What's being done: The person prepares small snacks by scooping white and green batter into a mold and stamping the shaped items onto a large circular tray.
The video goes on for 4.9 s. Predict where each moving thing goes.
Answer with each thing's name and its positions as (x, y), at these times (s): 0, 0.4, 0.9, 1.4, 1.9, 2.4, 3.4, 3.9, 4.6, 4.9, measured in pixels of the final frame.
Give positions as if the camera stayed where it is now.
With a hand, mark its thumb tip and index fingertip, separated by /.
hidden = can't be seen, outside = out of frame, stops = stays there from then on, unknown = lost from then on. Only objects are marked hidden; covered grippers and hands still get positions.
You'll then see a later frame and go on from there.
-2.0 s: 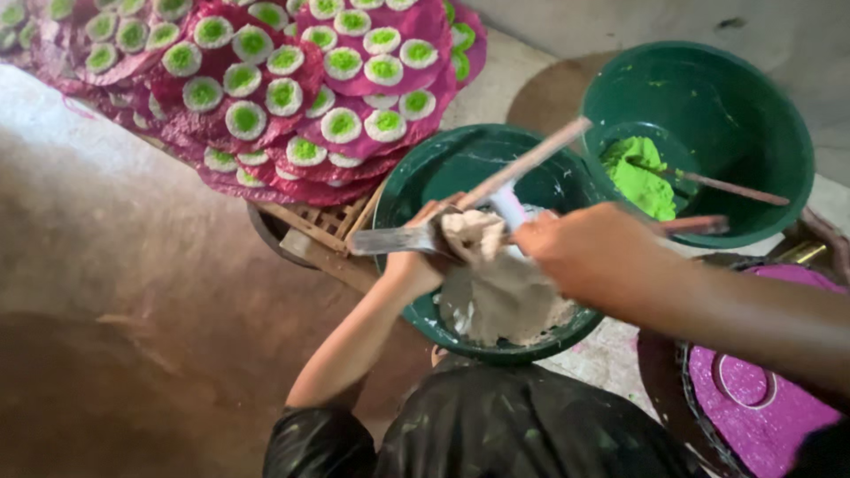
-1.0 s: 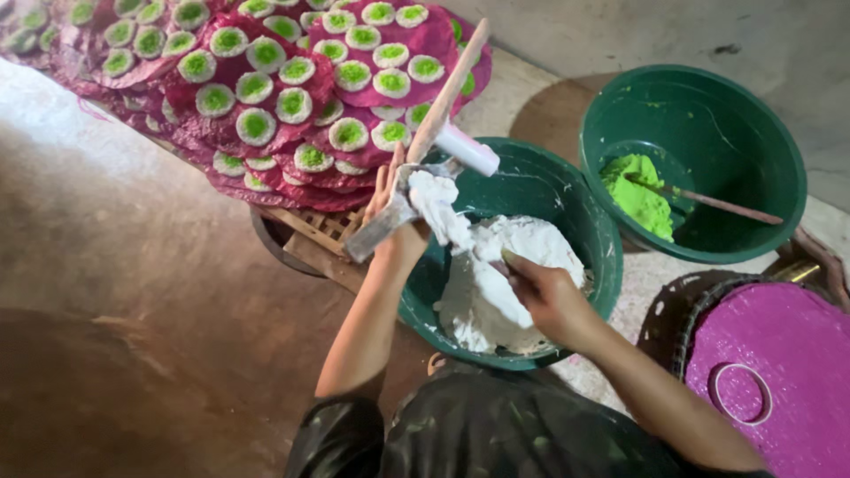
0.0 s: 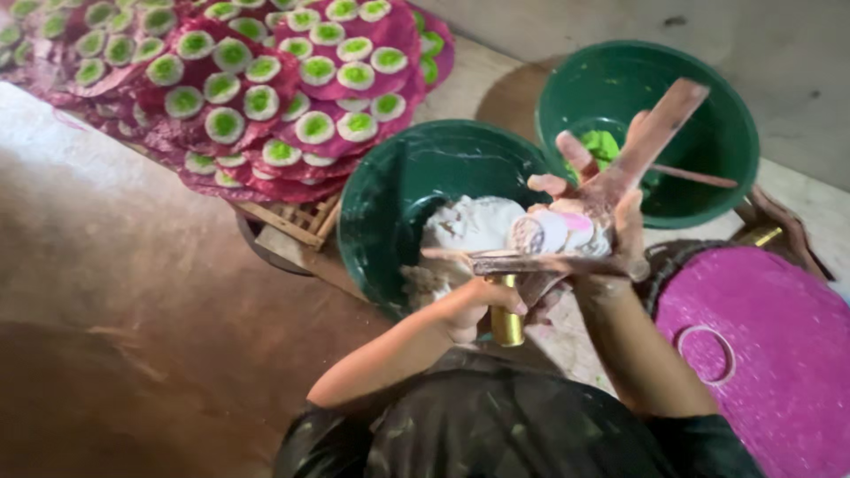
wooden dough press with brass barrel: (545, 252) (596, 377) (813, 420) (825, 443) (807, 408) (774, 400) outside outside outside outside
thin white ring mold: (704, 356) (704, 356) (704, 356) (704, 356) (704, 356) (704, 356) (704, 356) (752, 395) (736, 378) (729, 385)
round woven tray with pink liner: (757, 356) (757, 356) (757, 356) (757, 356) (757, 356) (757, 356) (757, 356) (757, 356) (784, 410) (766, 395)
left hand: (514, 303)/(532, 284) (571, 386)/(584, 342) (765, 431)/(770, 395) (738, 335)/(791, 310) (702, 291)/(722, 287) (678, 293)/(694, 298) (740, 326)/(758, 323) (706, 432)/(737, 357) (686, 373)/(715, 357) (705, 411)/(714, 404)
right hand: (645, 203)/(623, 127) (653, 430)/(677, 391) outside/(821, 424) outside outside (847, 442)/outside outside outside outside outside

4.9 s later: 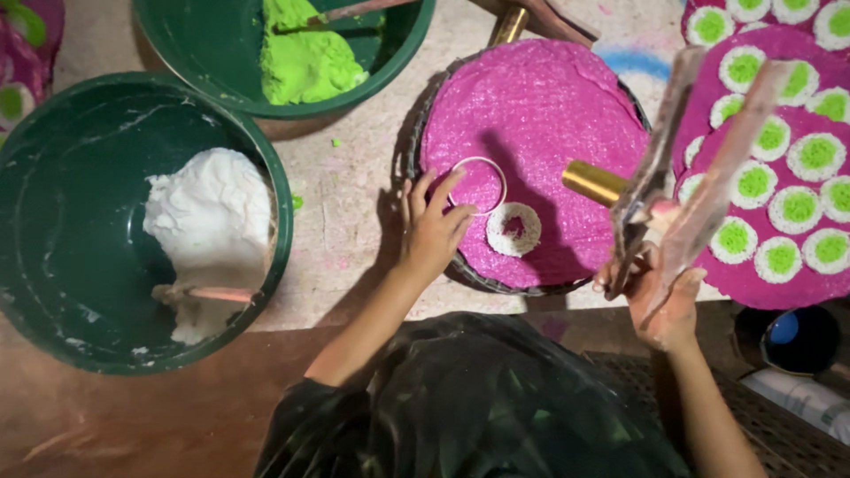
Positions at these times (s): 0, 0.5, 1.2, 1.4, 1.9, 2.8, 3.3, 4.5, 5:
wooden dough press with brass barrel: (660, 210) (518, 185) (485, 156) (469, 148) (538, 162) (663, 200) (588, 174) (464, 143) (542, 127)
thin white ring mold: (477, 187) (459, 179) stops
left hand: (471, 222)/(473, 212) (384, 93)/(427, 92) (373, 96)/(390, 108) (353, 79)/(374, 96) (430, 112)/(465, 108) (430, 175)/(431, 132) (474, 202)/(459, 155) (337, 84)/(369, 105) (409, 93)/(453, 93)
right hand: (708, 275)/(625, 248) (569, 199)/(575, 247) (522, 166)/(547, 182) (511, 165)/(526, 164) (599, 170)/(611, 210) (728, 238)/(639, 244) (645, 196)/(590, 224) (505, 151)/(518, 164) (601, 136)/(603, 170)

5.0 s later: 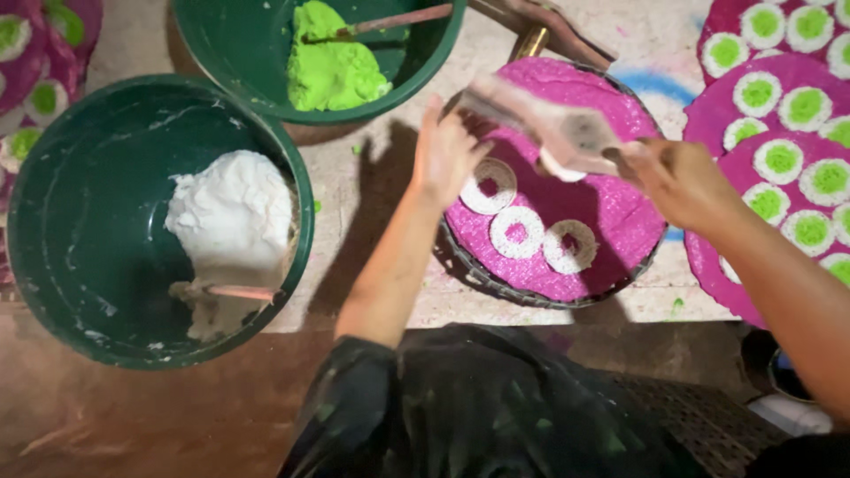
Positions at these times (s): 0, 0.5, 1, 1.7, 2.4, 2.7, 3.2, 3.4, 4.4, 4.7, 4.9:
wooden dough press with brass barrel: (568, 137) (703, 193) (598, 323) outside (58, 309) outside (17, 254) (30, 238) (38, 196) (88, 212) (73, 237)
wooden spatula for white dough: (232, 291) (232, 291) (232, 291) (232, 291) (232, 291) (295, 268) (21, 269) (110, 266) (163, 221) (177, 166) (90, 188)
thin white ring mold: (487, 185) (501, 175) (513, 120) stops
left hand: (438, 100)/(480, 101) (500, 208)/(493, 127) (596, 357)/(646, 298) (422, 474)/(428, 457) (119, 344)/(79, 316) (36, 298)/outside (57, 255)/outside (78, 243)/(51, 237) (80, 212)/outside (90, 223)/(25, 183) (113, 233)/(44, 197)
right hand: (628, 147)/(627, 181) (751, 248)/(676, 237) (667, 391)/(698, 340) outside (247, 272)/(223, 229) (258, 275)/(263, 257) (130, 288)/(36, 261) (192, 281)/(121, 261) (208, 226)/(165, 203) (239, 158)/(220, 153) (133, 174)/(114, 173)

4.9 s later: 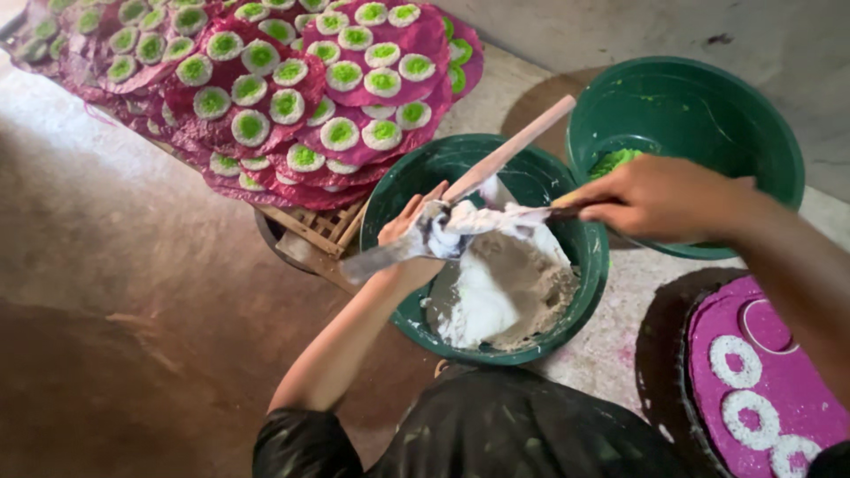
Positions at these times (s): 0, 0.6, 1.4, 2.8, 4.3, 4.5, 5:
wooden dough press with brass barrel: (445, 219) (430, 200) (427, 193) (451, 235) (411, 193) (402, 180) (380, 158)
wooden spatula for white dough: (551, 212) (500, 197) (527, 241) (559, 250) (486, 231) (477, 268) (491, 288)
left hand: (465, 232)/(458, 189) (441, 207)/(420, 170) (433, 210)/(415, 166) (467, 250)/(469, 213) (424, 199)/(405, 169) (422, 191)/(400, 155) (403, 183)/(398, 163)
right hand: (577, 219)/(548, 209) (519, 239)/(499, 199) (545, 271)/(519, 240) (495, 267)/(493, 251) (503, 264)/(483, 234) (498, 282)/(484, 254) (508, 316)/(492, 288)

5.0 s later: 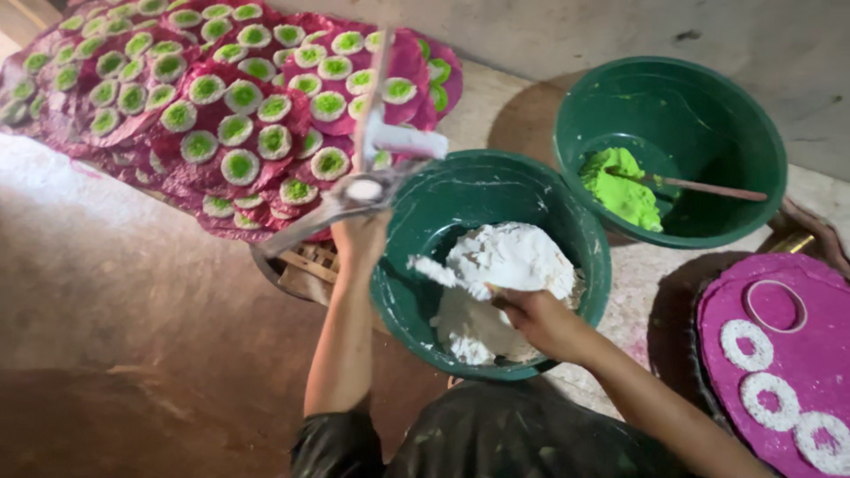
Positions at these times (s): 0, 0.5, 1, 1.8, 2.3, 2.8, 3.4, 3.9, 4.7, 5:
wooden dough press with brass barrel: (365, 179) (575, 301) (725, 441) outside outside outside (812, 377) (796, 373) (848, 393) outside
wooden spatula for white dough: (489, 291) (480, 332) stops
thin white ring mold: (776, 307) (776, 307) (776, 307) (776, 307) (776, 307) (776, 307) (776, 307) (776, 307) (776, 307) (726, 374)
round woven tray with pink liner: (784, 365) (784, 365) (784, 365) (728, 369) (784, 389) (788, 382) stops
left hand: (391, 200)/(384, 181) (531, 349)/(547, 310) (737, 472)/(745, 423) (653, 291)/(651, 286) (704, 403)/(712, 356) (755, 385)/(766, 334) (709, 272)/(726, 277) (692, 280)/(709, 286) (737, 289)/(766, 302) (720, 405)/(757, 337)
right hand: (510, 316)/(490, 291) (656, 287)/(611, 212) (762, 475)/(774, 415) outside outside outside outside outside outside outside

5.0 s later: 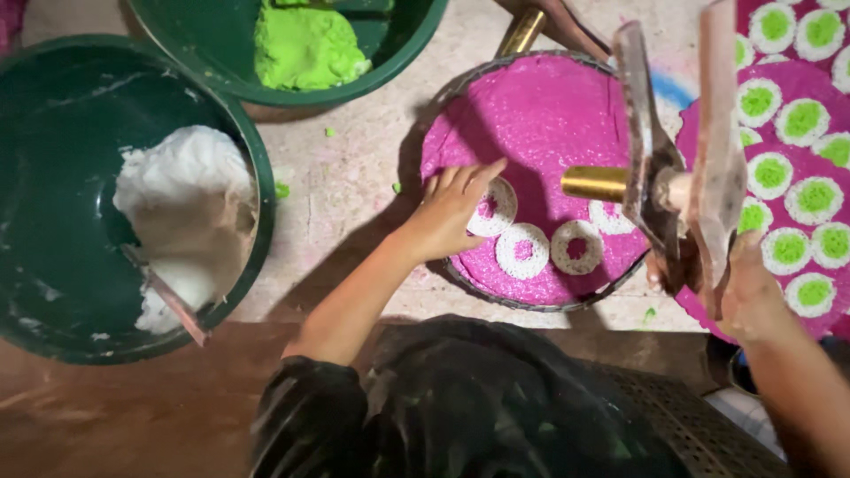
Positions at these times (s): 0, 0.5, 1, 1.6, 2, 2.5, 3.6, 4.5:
wooden dough press with brass barrel: (671, 190) (686, 194) (565, 149) (552, 127) (524, 118) (664, 129) (741, 219) (724, 228)
thin white ring mold: (487, 206) (512, 151) (511, 152) (511, 152) (511, 152) (512, 154) (533, 147) (536, 149)
left hand: (481, 244)/(498, 160) (510, 186)/(516, 100) (444, 41)/(480, 62) (445, 50)/(466, 65) (419, 27)/(441, 51) (544, 120)/(539, 106) (532, 172)/(545, 156) (516, 152)/(508, 149)
right hand: (752, 219)/(674, 232) (765, 239)/(665, 230) (614, 159)/(603, 213) (599, 136)/(606, 173) (570, 137)/(572, 167) (729, 156)/(677, 199) (770, 288)/(700, 258) (748, 291)/(686, 259)

